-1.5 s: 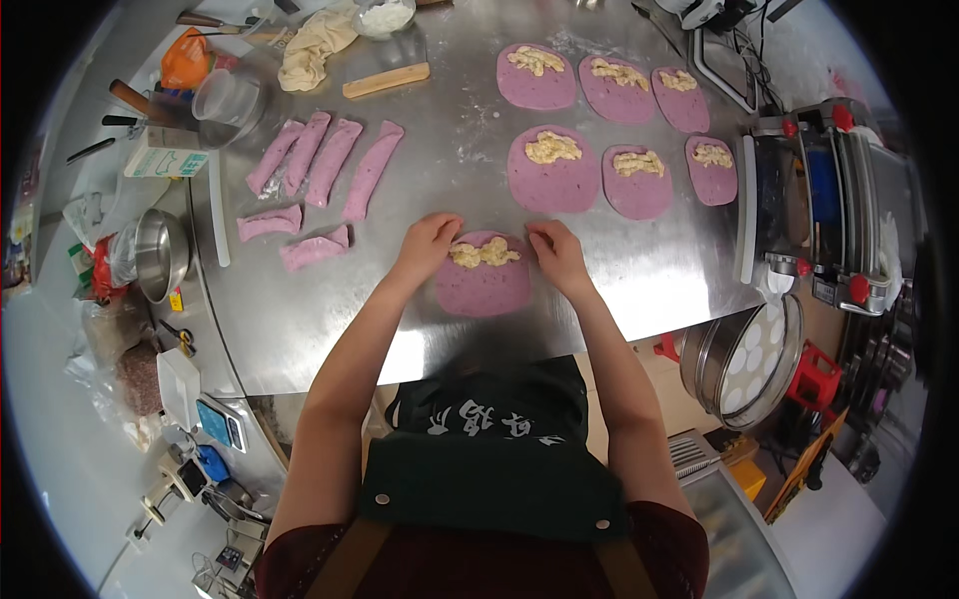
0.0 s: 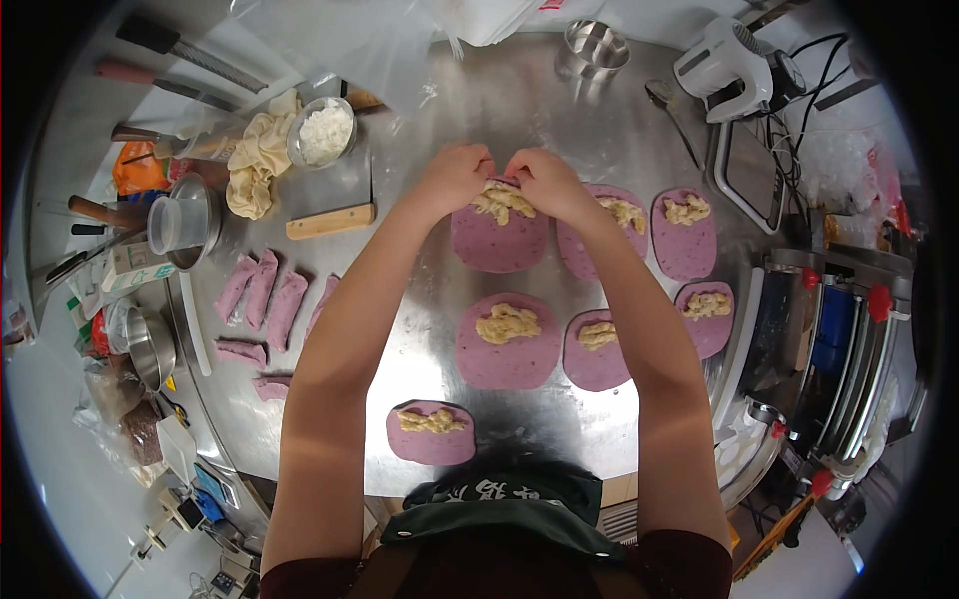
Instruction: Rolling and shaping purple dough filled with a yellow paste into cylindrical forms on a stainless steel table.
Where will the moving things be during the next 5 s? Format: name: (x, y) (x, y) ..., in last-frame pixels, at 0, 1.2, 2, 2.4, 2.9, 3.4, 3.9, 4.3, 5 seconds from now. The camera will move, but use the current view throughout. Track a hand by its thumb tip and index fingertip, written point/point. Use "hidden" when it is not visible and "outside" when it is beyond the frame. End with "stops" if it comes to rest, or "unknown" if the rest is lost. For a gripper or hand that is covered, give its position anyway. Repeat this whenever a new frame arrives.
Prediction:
left hand: (488, 164)/(485, 167) (481, 176)/(486, 177) (487, 188)/(489, 188) (486, 190)/(497, 186) (479, 190)/(496, 181) (475, 198)/(494, 183) (476, 200)/(497, 182) (461, 195)/(477, 183) (469, 192)/(479, 187)
right hand: (517, 176)/(509, 173) (530, 184)/(519, 185) (521, 191)/(515, 191) (520, 193)/(516, 191) (512, 199)/(513, 195) (512, 208)/(515, 201) (510, 204)/(515, 191) (497, 202)/(498, 192) (498, 208)/(499, 198)

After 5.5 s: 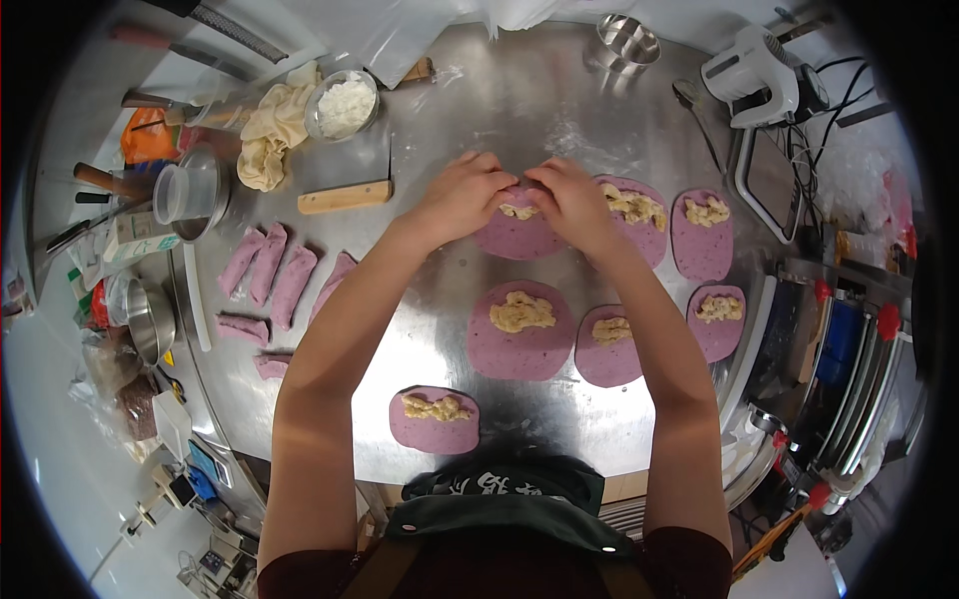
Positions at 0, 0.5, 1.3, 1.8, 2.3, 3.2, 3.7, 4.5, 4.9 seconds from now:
left hand: (505, 195)/(511, 182) (515, 200)/(523, 188) (498, 214)/(518, 194) (502, 226)/(520, 183) (497, 226)/(513, 194) (495, 223)/(509, 190) (496, 226)/(509, 191) (497, 220)/(512, 186) (485, 216)/(493, 157)
right hand: (530, 190)/(531, 181) (543, 202)/(538, 192) (541, 224)/(540, 200) (523, 237)/(525, 194) (531, 231)/(529, 201) (528, 238)/(528, 194) (531, 236)/(533, 192) (536, 232)/(535, 189) (553, 226)/(544, 172)

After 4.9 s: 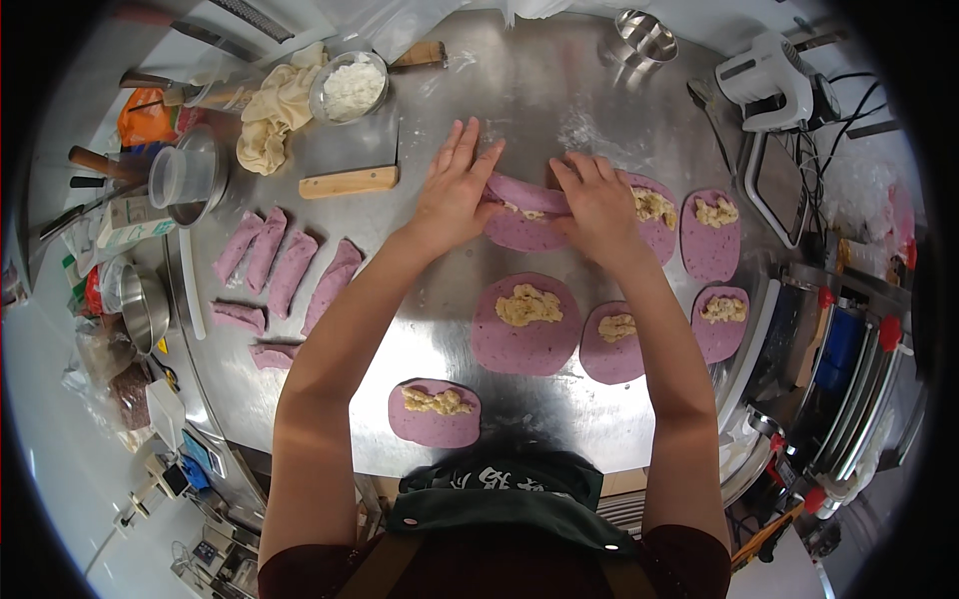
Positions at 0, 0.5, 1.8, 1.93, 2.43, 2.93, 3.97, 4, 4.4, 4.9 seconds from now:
purple dough with yellow filling: (526, 213) (527, 212) (529, 220) (530, 221) (534, 219) (530, 222) (525, 228) (524, 230) (519, 244) (522, 252)
left hand: (492, 206)/(504, 146) (485, 191)/(500, 143) (507, 213)/(526, 192) (500, 223)/(523, 200) (520, 224)/(535, 190) (513, 222)/(525, 188) (509, 244)/(518, 206) (511, 240)/(519, 200) (509, 265)/(513, 222) (507, 265)/(511, 222)
right hand: (562, 219)/(555, 164) (557, 213)/(558, 176) (543, 224)/(542, 197) (549, 232)/(545, 207) (548, 227)/(549, 198) (545, 234)/(549, 200) (532, 252)/(537, 217) (531, 249)/(537, 213) (528, 266)/(533, 227) (538, 270)/(542, 231)

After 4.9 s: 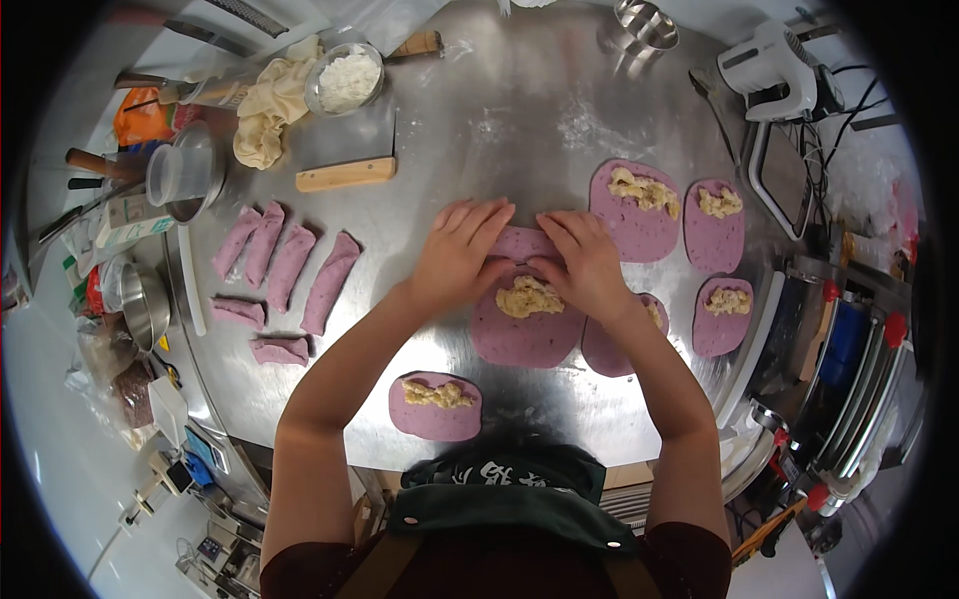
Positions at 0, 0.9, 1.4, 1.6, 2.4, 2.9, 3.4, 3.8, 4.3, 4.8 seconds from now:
purple dough with yellow filling: (521, 243) (514, 230) (443, 245) (441, 245) (441, 245) (437, 245) (445, 226) (407, 296) (379, 328) (388, 322)
left hand: (506, 256)/(510, 212) (489, 244)/(497, 215) (421, 306)/(413, 271) (388, 323)/(377, 300) (400, 315)/(387, 291) (429, 266)/(416, 220) (441, 247)/(434, 213) (404, 310)/(391, 280) (371, 340)/(357, 320) (380, 337)/(368, 319)
right hand: (538, 261)/(542, 222) (529, 247)/(523, 216) (498, 238)/(505, 205) (539, 182)/(558, 163) (579, 132)/(612, 108) (485, 254)/(476, 206) (486, 225)/(472, 202) (446, 290)/(428, 261) (425, 323)/(414, 302) (400, 325)/(386, 300)

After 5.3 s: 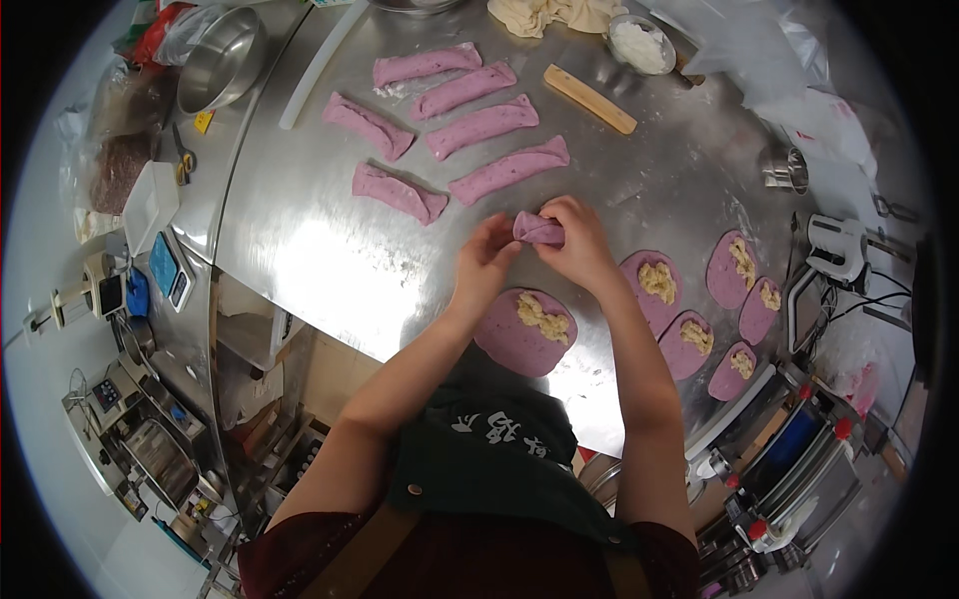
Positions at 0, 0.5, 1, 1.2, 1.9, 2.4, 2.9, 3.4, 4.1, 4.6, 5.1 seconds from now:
purple dough with yellow filling: (547, 232) (554, 227) (558, 231) (559, 232) (558, 233) (560, 233) (558, 230) (557, 231) (542, 225) (531, 221) (528, 222)
left hand: (512, 244)/(504, 216) (527, 236)/(524, 221) (523, 232)/(522, 221) (522, 230)/(522, 221) (520, 227)/(520, 220) (527, 227)/(525, 218) (524, 225)/(523, 219) (517, 226)/(514, 216) (520, 213)/(519, 186) (520, 220)/(510, 195) (511, 222)/(507, 200)
right hand: (540, 241)/(543, 216) (537, 238)/(532, 202) (531, 231)/(524, 210) (530, 231)/(527, 213) (533, 228)/(532, 215) (532, 231)/(526, 215) (528, 213)/(519, 203) (525, 211)/(517, 202) (554, 232)/(554, 207) (532, 218)/(537, 211) (531, 225)/(535, 215)

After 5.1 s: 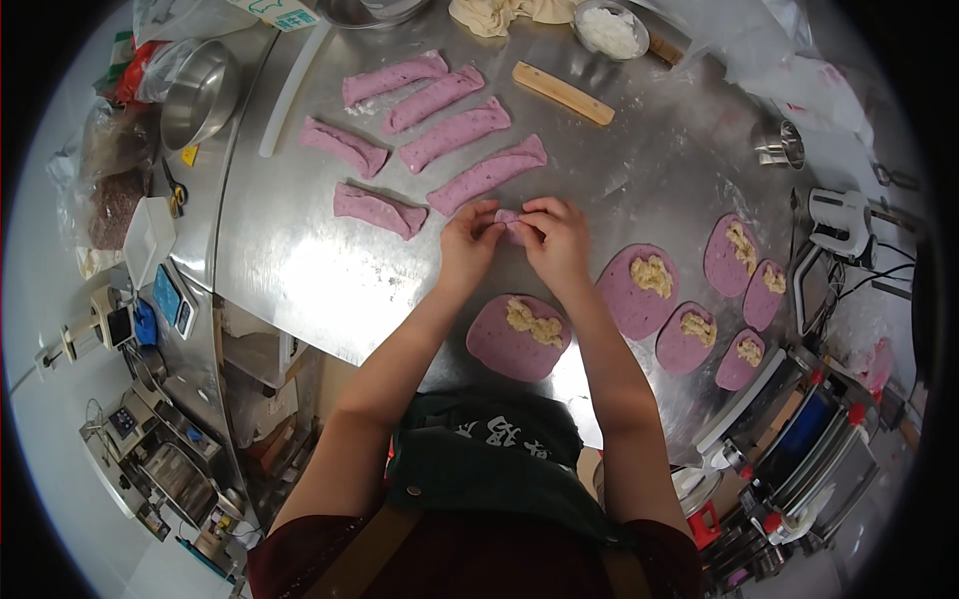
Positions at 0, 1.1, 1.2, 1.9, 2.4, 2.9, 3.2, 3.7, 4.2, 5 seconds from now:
purple dough with yellow filling: (512, 226) (527, 230) (533, 235) (539, 235) (544, 238) (553, 240) (555, 240) (551, 239) stops
left hand: (499, 227)/(493, 205) (501, 222)/(501, 203) (518, 227)/(525, 209) (526, 228)/(532, 218) (534, 232)/(540, 223) (546, 234)/(553, 224) (551, 236)/(557, 227) (548, 234)/(556, 226) (544, 236)/(552, 226) (544, 225)/(551, 203)
right hand: (517, 228)/(521, 218) (542, 234)/(550, 215) (547, 235)/(553, 217) (548, 235)/(556, 225) (553, 238)/(559, 231) (563, 248)/(574, 230) (561, 246)/(569, 230) (560, 241)/(566, 234) (558, 240)/(561, 230) (576, 277)/(587, 260)

